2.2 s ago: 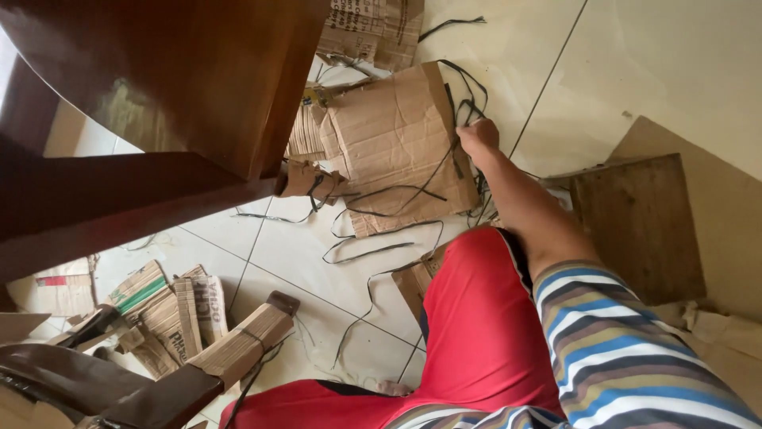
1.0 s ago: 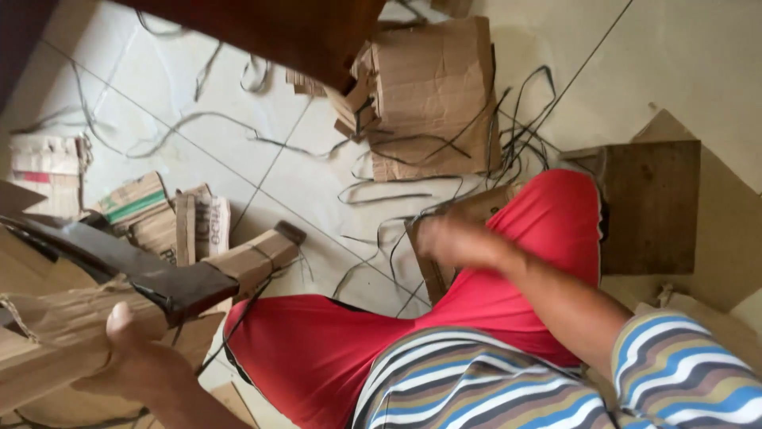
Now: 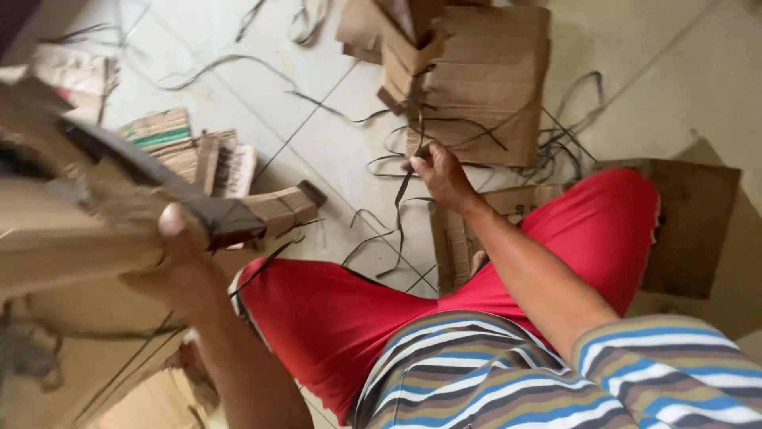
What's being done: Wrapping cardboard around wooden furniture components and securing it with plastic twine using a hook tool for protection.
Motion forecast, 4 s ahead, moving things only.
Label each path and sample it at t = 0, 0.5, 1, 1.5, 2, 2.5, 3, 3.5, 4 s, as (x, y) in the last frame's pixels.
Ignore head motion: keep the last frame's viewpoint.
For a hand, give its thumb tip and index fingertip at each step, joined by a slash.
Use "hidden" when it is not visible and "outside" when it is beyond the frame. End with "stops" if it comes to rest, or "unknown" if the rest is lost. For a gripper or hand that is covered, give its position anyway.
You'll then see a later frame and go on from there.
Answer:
black plastic twine strand: (413, 164) (361, 221) (326, 242) (305, 241) (303, 214) (326, 208) (380, 192) (324, 195) (317, 219)
left hand: (171, 213)/(114, 205) (355, 241)/(340, 212) (288, 244)/(310, 248) (234, 239)/(249, 243) (221, 220)/(249, 233) (255, 202)/(275, 219) (340, 202)/(353, 215) (317, 201)/(324, 184) (307, 219)/(309, 204)
right hand: (414, 159)/(413, 161) (364, 226)/(361, 229) (327, 263)/(326, 253) (338, 240)/(330, 244) (355, 198)/(358, 213) (376, 184)/(379, 196) (405, 104)/(398, 112) (333, 192)/(316, 192) (323, 241)/(316, 230)

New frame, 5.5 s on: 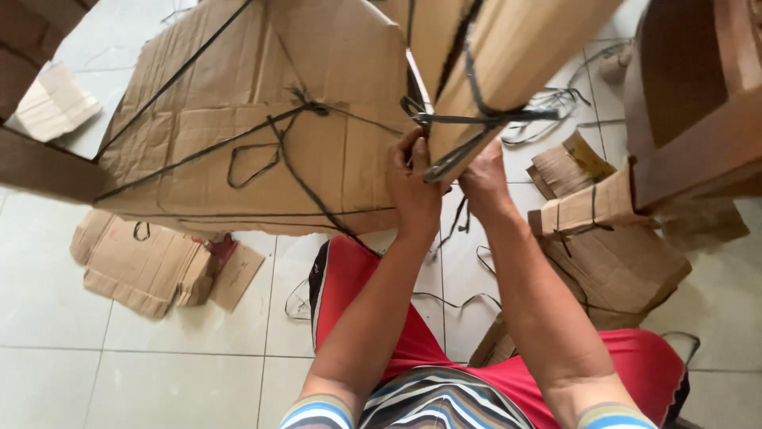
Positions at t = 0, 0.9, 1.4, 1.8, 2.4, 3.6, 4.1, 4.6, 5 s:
black plastic twine strand: (460, 209) (463, 188) (444, 214) (445, 219) (451, 215) (455, 224) (459, 218) stops
left hand: (420, 141)/(419, 131) (388, 145)/(395, 155) (418, 162)/(418, 179) (420, 179)/(421, 184) (402, 185)/(408, 185) (406, 187)/(416, 200) (415, 194)/(419, 190) (412, 201)/(415, 199) (408, 206)/(409, 203)
right hand: (458, 134)/(446, 135) (465, 179)/(456, 187) (453, 188)/(440, 199) (448, 198)/(439, 201) (455, 200)/(445, 211) (451, 204)/(441, 215) (459, 198)/(449, 209) (460, 197)/(446, 207) (465, 194)/(442, 202)

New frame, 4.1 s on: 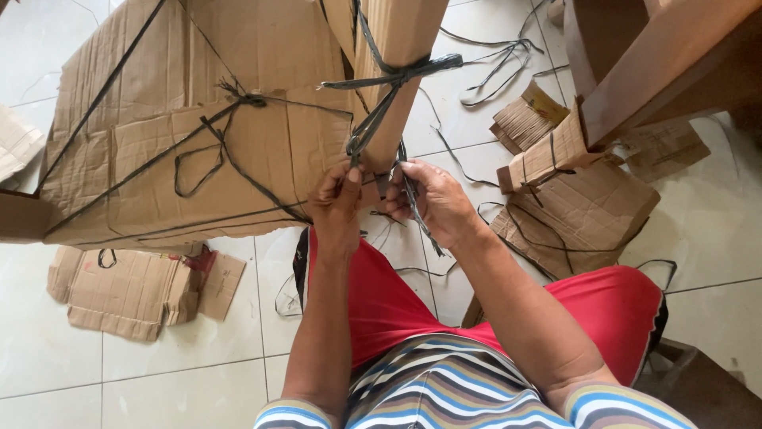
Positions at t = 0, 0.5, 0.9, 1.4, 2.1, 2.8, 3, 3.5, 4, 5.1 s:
black plastic twine strand: (406, 185) (405, 183) (407, 179) (407, 173) (407, 169) (407, 158) (408, 152) (383, 180) (388, 174) (379, 170)
left hand: (356, 168)/(360, 164) (356, 176)/(359, 173) (354, 182)/(356, 179) (360, 191)/(362, 188) (354, 190)/(364, 183) (365, 203)/(372, 197) (369, 210)/(373, 211) (389, 196)/(400, 194) (401, 181)/(404, 171) (394, 190)/(396, 187)
right hand: (403, 165)/(396, 178) (405, 164)/(392, 176) (409, 160)/(388, 173) (408, 161)/(388, 172) (408, 156)/(395, 171) (412, 157)/(402, 171) (410, 158)/(406, 168) (410, 176)/(400, 191) (404, 201)/(401, 220) (388, 176)/(387, 170)

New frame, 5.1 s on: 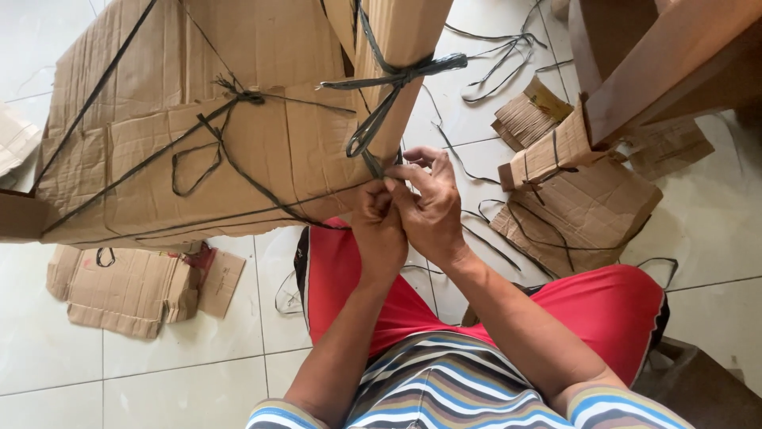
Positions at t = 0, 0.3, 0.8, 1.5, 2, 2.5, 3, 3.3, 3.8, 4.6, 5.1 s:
black plastic twine strand: (381, 173) (381, 177) (396, 170) (372, 187) (366, 188) (363, 197) (363, 197) (366, 192) (370, 192) (356, 197) (366, 202)
left hand: (396, 193)/(398, 190) (400, 186)/(396, 184) (385, 182)/(390, 183) (393, 188)/(392, 193) (387, 195)/(393, 179) (393, 195)/(408, 190) (371, 183)/(401, 173) (376, 199)/(388, 164) (386, 188)/(396, 178) (363, 218)/(376, 184) (387, 179)/(396, 174)
right hand: (391, 180)/(389, 174) (385, 189)/(386, 189) (415, 168)/(407, 170) (375, 207)/(374, 198) (367, 228)/(357, 217) (369, 241)/(359, 222) (369, 225)/(364, 216) (381, 209)/(366, 207) (369, 220)/(367, 222) (361, 235)/(354, 235) (361, 238)/(360, 232)

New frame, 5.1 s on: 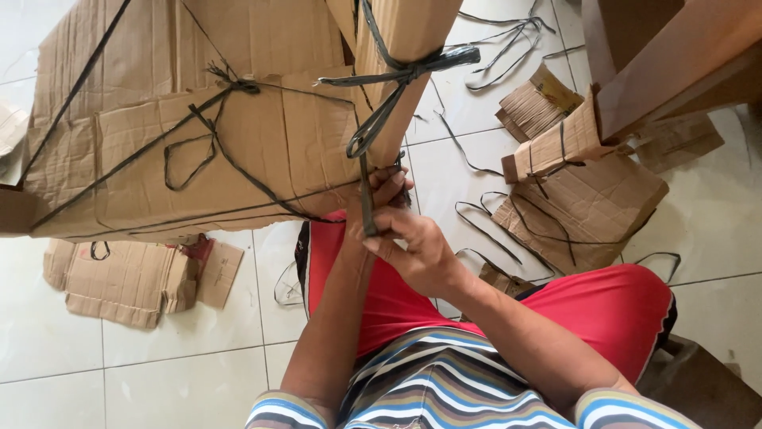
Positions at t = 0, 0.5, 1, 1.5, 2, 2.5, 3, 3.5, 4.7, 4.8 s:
black plastic twine strand: (367, 200) (369, 209) (398, 203) (416, 169) (410, 172) (400, 173) (396, 174) (382, 154) (388, 157) (388, 156)
left hand: (388, 174)/(398, 169) (402, 171)/(404, 168) (403, 190)/(402, 187) (434, 214)/(433, 208) (454, 254)/(455, 251) (400, 187)/(402, 169) (404, 193)/(411, 170) (319, 162)/(327, 183) (398, 161)/(379, 160) (387, 163)/(379, 164)
right hand: (361, 240)/(360, 234) (370, 262)/(355, 262) (416, 257)/(406, 270) (457, 185)/(446, 183) (414, 189)/(409, 162) (412, 173)/(422, 205) (404, 185)/(429, 209) (438, 140)/(438, 145) (405, 156)/(427, 148) (407, 158)/(419, 136)

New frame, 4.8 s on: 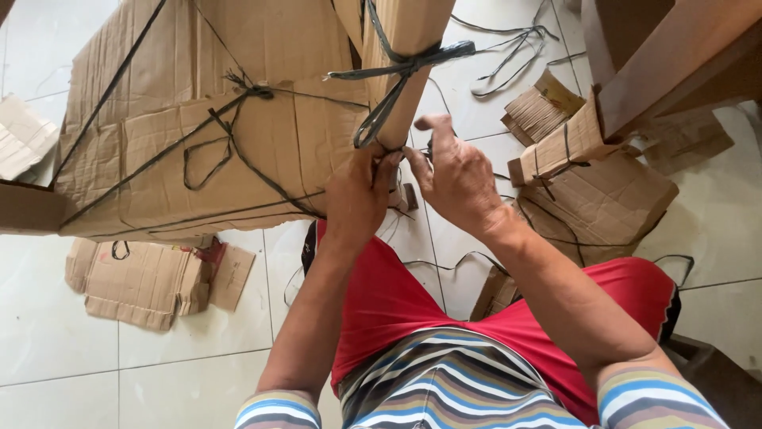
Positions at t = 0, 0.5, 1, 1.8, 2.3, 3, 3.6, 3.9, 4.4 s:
black plastic twine strand: (393, 150) (400, 154) (399, 157) (396, 162) (399, 175) (396, 158) stops
left hand: (392, 157)/(384, 158) (391, 164)/(400, 171) (404, 170)/(409, 170) (392, 169)/(400, 169) (390, 165)/(400, 179) (396, 165)/(404, 172) (396, 171)/(403, 185) (395, 171)/(403, 180) (397, 180)/(404, 178)
right hand: (410, 152)/(421, 131) (427, 165)/(428, 177) (435, 164)/(429, 158) (398, 219)/(400, 230) (424, 239)/(419, 248) (440, 181)/(437, 164) (405, 171)/(405, 162) (407, 162)/(408, 155) (405, 181)/(396, 179)

